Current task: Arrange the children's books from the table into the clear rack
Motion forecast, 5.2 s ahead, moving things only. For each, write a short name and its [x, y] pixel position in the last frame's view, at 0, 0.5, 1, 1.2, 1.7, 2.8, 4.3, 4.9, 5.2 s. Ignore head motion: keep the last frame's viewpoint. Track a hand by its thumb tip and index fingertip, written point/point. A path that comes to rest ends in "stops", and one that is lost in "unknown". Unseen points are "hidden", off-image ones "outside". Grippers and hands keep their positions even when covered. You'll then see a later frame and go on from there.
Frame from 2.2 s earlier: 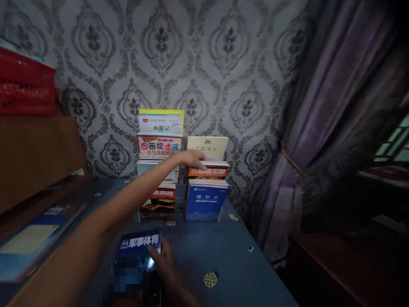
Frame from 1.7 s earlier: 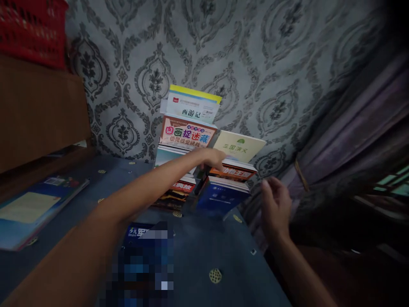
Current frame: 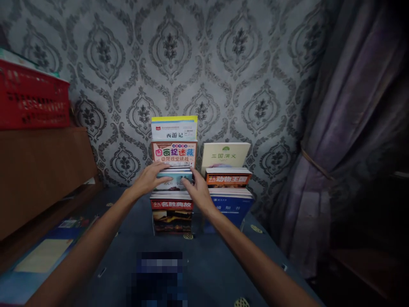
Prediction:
blue book with a yellow heart: hidden hidden hidden [180, 174] [180, 174] [183, 175] [177, 171] [190, 176] [193, 178]
left hand: [171, 178]/[171, 168] [159, 177]/[154, 162] [153, 181]/[156, 172] [152, 181]/[157, 172] [162, 165]/[164, 168] [174, 174]/[171, 176] [169, 156]/[168, 154] [179, 159]/[173, 159] [183, 164]/[179, 163]
right hand: [182, 178]/[185, 166] [186, 180]/[189, 167] [190, 185]/[189, 173] [188, 187]/[188, 179] [186, 190]/[184, 187] [185, 188]/[181, 184] [189, 206]/[190, 195] [189, 209]/[188, 197] [187, 208]/[186, 199]

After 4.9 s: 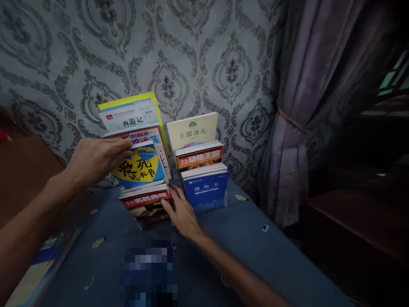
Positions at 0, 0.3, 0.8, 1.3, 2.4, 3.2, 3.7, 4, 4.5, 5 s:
blue book with a yellow heart: [139, 167] [142, 169] [137, 165] [134, 164] [127, 178] [139, 175] [137, 176] [135, 177] [140, 176] [135, 177]
left hand: [131, 150]/[130, 151] [137, 154]/[139, 153] [134, 161]/[132, 141] [131, 177]/[118, 163] [125, 176]/[131, 172] [123, 180]/[132, 175] [128, 177]/[134, 172] [124, 180]/[133, 174] unknown
right hand: [163, 199]/[164, 186] [162, 198]/[162, 188] [161, 197]/[161, 190] [165, 180]/[161, 170] [143, 180]/[150, 173] [155, 172]/[166, 170] [153, 176]/[159, 175] [155, 180]/[168, 180] [156, 177]/[161, 183] [158, 179]/[157, 184]

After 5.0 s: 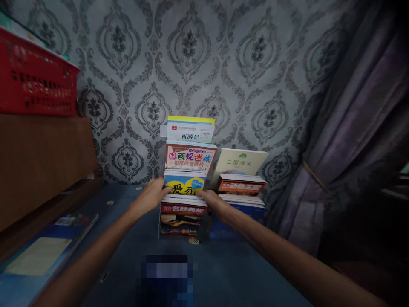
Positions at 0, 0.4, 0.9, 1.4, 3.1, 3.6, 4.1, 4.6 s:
left hand: [171, 187]/[171, 184] [169, 189]/[167, 181] [167, 189]/[167, 186] [169, 189]/[167, 189] [158, 203]/[165, 193] [158, 202]/[166, 185] [162, 196]/[173, 174] [164, 193]/[166, 168]
right hand: [195, 193]/[192, 197] [196, 191]/[192, 185] [194, 193]/[190, 194] [196, 191]/[193, 184] unknown

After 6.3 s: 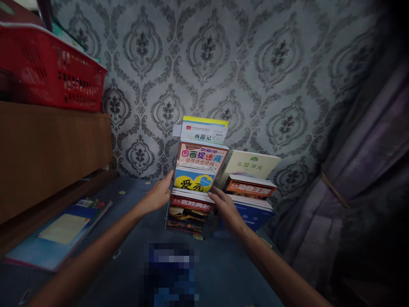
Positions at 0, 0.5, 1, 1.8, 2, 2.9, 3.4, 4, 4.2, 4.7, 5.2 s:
left hand: [169, 190]/[175, 168] [172, 188]/[180, 165] [172, 187]/[184, 165] [172, 185]/[183, 164] [165, 190]/[172, 170] [144, 225]/[148, 217] [146, 226]/[150, 219] [154, 219]/[158, 210] [164, 197]/[167, 188] [176, 180]/[176, 166] [176, 182]/[177, 166]
right hand: [206, 191]/[202, 184] [203, 183]/[202, 173] [204, 180]/[204, 169] [203, 180]/[211, 167] [207, 185]/[215, 170] [208, 265]/[205, 251] [205, 266]/[204, 252] [205, 265]/[204, 250] [212, 229]/[210, 217] [211, 171]/[207, 176] [210, 171]/[210, 174]

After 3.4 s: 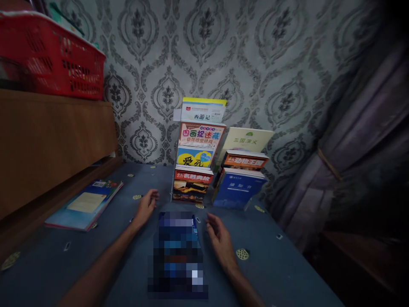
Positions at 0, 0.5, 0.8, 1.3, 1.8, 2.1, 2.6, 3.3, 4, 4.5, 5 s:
left hand: [156, 198]/[159, 193] [162, 190]/[165, 185] [170, 173]/[172, 166] [179, 158]/[179, 146] [180, 160]/[180, 146] [178, 159]/[180, 150] [179, 153]/[180, 155] [178, 155]/[181, 152] [173, 170]/[179, 164] [172, 169]/[178, 157] [162, 182]/[164, 176]
right hand: [207, 224]/[206, 216] [207, 222]/[206, 214] [212, 194]/[211, 187] [211, 148]/[207, 154] [210, 149]/[210, 152] [210, 148]/[208, 154] [207, 150]/[208, 158] [206, 159]/[207, 156] [201, 165]/[199, 170] [201, 165]/[200, 169] [205, 182]/[211, 172]

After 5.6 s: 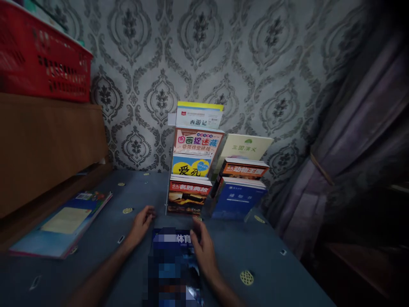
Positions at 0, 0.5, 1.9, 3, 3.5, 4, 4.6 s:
left hand: [153, 214]/[154, 210] [155, 214]/[156, 213] [175, 166]/[173, 151] [161, 173]/[167, 167] [177, 160]/[177, 152] [179, 157]/[179, 150] [111, 206]/[112, 196]
right hand: [191, 230]/[191, 220] [200, 227]/[198, 222] [207, 163]/[209, 155] [202, 154]/[195, 159] [209, 159]/[200, 162] [215, 155]/[210, 154] [204, 217]/[205, 201]

